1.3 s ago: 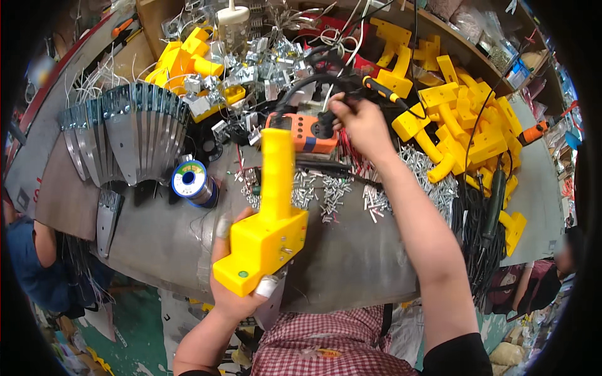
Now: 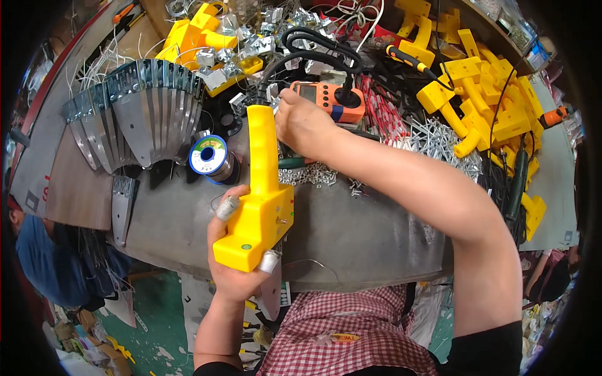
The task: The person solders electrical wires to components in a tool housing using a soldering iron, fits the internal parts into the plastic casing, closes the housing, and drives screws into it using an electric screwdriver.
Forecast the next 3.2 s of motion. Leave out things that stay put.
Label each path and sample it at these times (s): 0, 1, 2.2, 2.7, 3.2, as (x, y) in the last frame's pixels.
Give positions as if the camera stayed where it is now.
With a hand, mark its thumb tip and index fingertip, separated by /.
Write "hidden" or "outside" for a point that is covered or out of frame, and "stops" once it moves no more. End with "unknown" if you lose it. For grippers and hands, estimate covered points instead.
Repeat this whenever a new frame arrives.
yellow tool housing with metal blade: (261, 211) (265, 219) (248, 202) (247, 197) (233, 203)
black round knob: hidden (316, 222) hidden hidden (244, 221)
left hand: (278, 262)/(232, 200) (296, 262)/(252, 210) unknown
right hand: (287, 129)/(288, 124) (326, 240)/(326, 205) (263, 221)/(257, 209) (250, 219)/(243, 213) (253, 241)/(253, 203)

